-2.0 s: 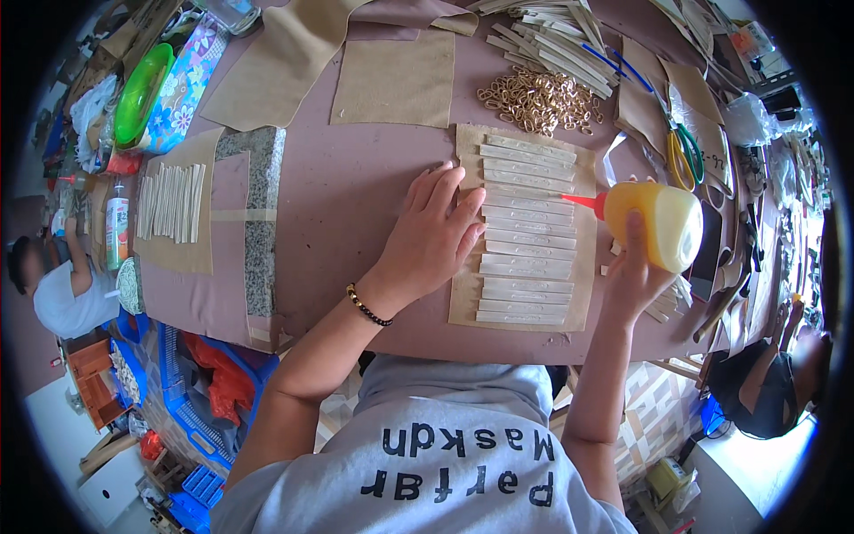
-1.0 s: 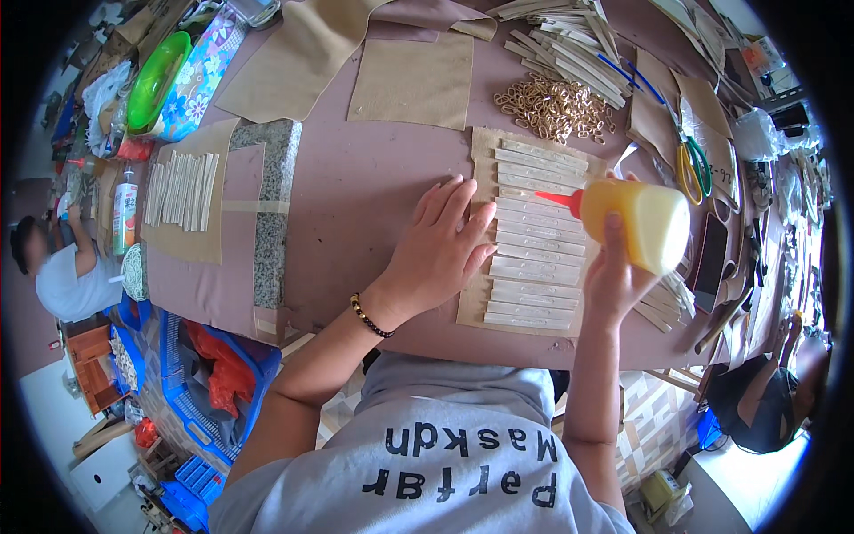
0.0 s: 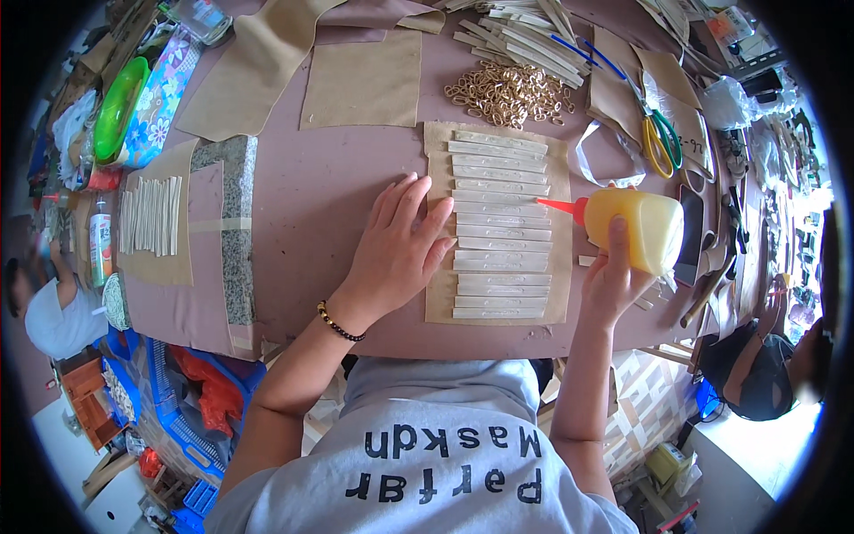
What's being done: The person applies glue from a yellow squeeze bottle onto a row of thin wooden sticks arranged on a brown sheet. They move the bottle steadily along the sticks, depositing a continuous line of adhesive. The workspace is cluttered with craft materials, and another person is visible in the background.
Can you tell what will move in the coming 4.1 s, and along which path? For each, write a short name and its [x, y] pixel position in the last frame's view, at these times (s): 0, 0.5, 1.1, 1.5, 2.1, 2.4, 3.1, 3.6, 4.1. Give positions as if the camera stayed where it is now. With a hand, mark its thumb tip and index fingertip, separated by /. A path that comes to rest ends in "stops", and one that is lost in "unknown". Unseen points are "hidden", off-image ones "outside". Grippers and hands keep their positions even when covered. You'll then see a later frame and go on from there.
yellow glue bottle with red nozzle: [630, 226] [580, 208] [564, 201] [567, 201] [611, 221] [571, 213] [568, 202] [614, 217] [636, 230]
right hand: [616, 218]/[639, 199] [554, 204]/[590, 172] [532, 199]/[567, 165] [531, 198]/[564, 166] [582, 213]/[621, 190] [542, 208]/[580, 175] [535, 198]/[566, 170] [591, 208]/[623, 185] [618, 219]/[645, 201]

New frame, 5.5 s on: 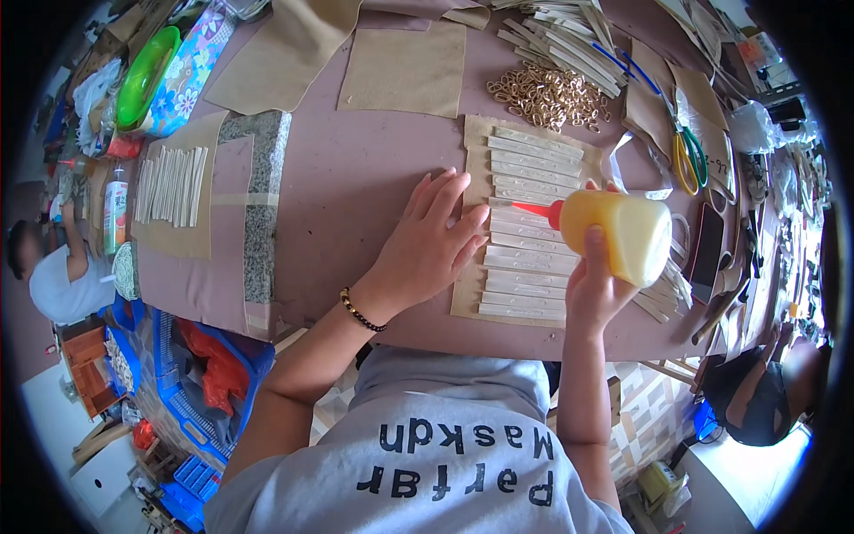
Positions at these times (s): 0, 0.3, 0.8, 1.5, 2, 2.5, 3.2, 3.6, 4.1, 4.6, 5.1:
yellow glue bottle with red nozzle: [612, 232] [590, 226] [603, 231] [647, 248] [641, 245] [616, 230] [683, 272] [661, 264] [640, 250] [598, 230] [591, 230]
right hand: [586, 223]/[621, 194] [565, 219]/[606, 187] [575, 225]/[618, 192] [627, 238]/[662, 217] [619, 233]/[653, 214] [591, 221]/[629, 193] [671, 260]/[698, 240] [652, 256]/[678, 236] [625, 243]/[657, 222] [575, 225]/[606, 193] [564, 225]/[598, 191]

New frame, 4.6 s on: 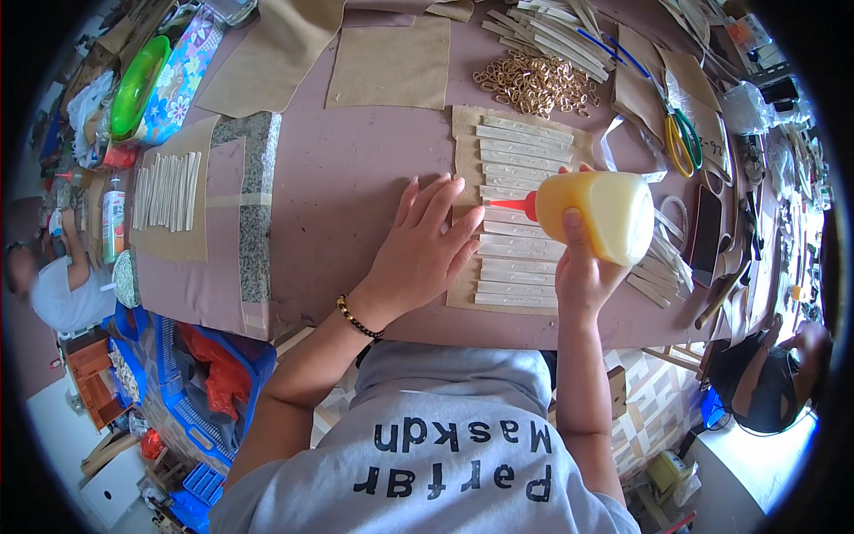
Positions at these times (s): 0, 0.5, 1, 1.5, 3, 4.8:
yellow glue bottle with red nozzle: [591, 214] [584, 213] [599, 220] [616, 223] [661, 247] [594, 235]
right hand: [568, 208]/[598, 176] [556, 209]/[589, 174] [571, 214]/[606, 181] [586, 218]/[624, 188] [644, 236]/[675, 212] [566, 236]/[598, 193]

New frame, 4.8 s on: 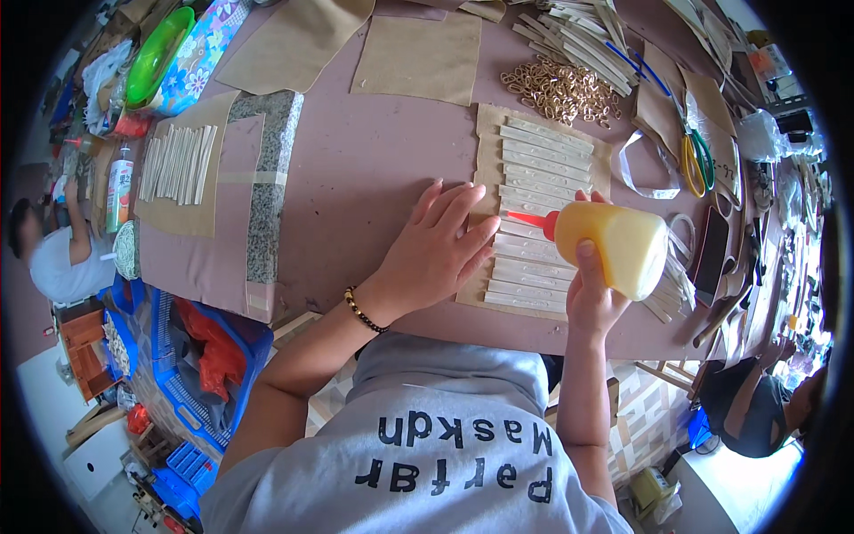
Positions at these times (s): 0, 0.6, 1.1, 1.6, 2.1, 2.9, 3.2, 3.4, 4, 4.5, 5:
yellow glue bottle with red nozzle: [607, 243] [602, 245] [650, 270] [655, 275] [619, 255] [660, 274] [678, 283] [650, 275] [603, 259] [620, 266] [641, 278]
right hand: [580, 241]/[614, 203] [568, 243]/[603, 201] [631, 263]/[659, 235] [634, 267]/[665, 241] [588, 246]/[624, 216] [642, 264]/[672, 243] [661, 275]/[690, 250] [637, 271]/[665, 238] [568, 256]/[612, 217] [591, 264]/[632, 228] [618, 270]/[649, 241]

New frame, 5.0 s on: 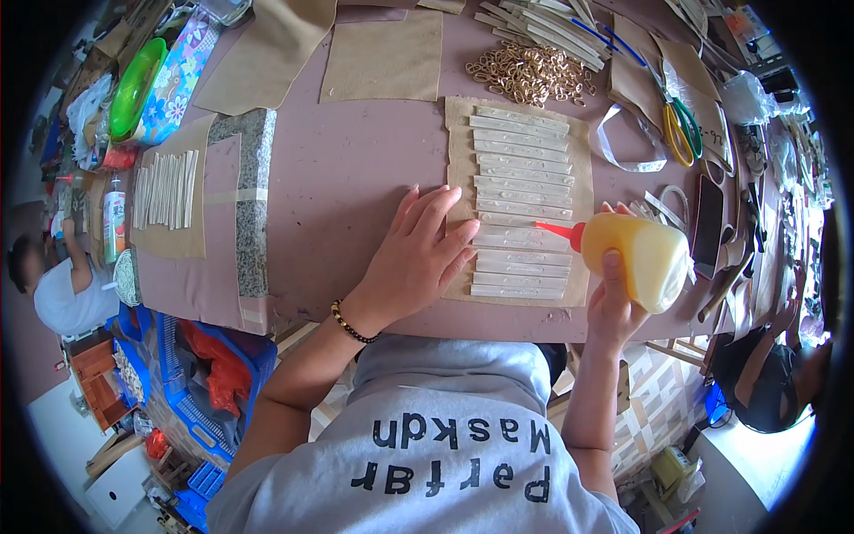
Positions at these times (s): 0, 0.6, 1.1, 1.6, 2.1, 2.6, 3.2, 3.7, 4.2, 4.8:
yellow glue bottle with red nozzle: [631, 256] [655, 264] [606, 241] [630, 255] [636, 260] [668, 280] [648, 272] [618, 264] [579, 250] [582, 256]
right hand: [605, 250]/[637, 216] [633, 255]/[668, 230] [575, 239]/[610, 200] [602, 249]/[634, 217] [613, 253]/[647, 220] [650, 273]/[684, 246] [629, 266]/[659, 240] [590, 260]/[626, 224] [542, 252]/[581, 204] [536, 259]/[581, 209]

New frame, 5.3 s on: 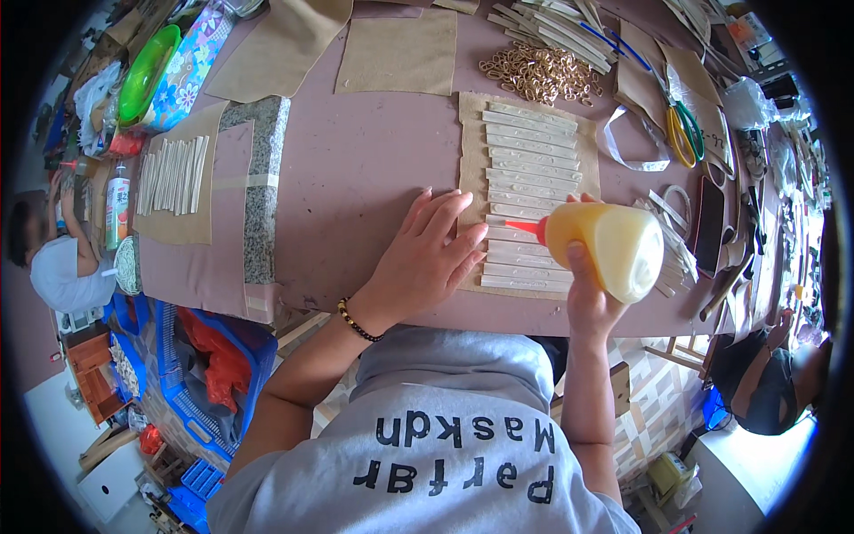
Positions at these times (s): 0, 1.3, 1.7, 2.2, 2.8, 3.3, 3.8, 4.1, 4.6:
yellow glue bottle with red nozzle: [602, 244] [649, 263] [658, 268] [613, 245] [648, 261] [661, 279] [645, 267] [618, 253] [588, 245]
right hand: [565, 244]/[599, 204] [626, 255]/[658, 229] [634, 258]/[668, 235] [590, 242]/[617, 206] [632, 256]/[658, 227] [650, 275]/[674, 244] [629, 263]/[656, 234] [592, 250]/[622, 216] [550, 247]/[582, 203]

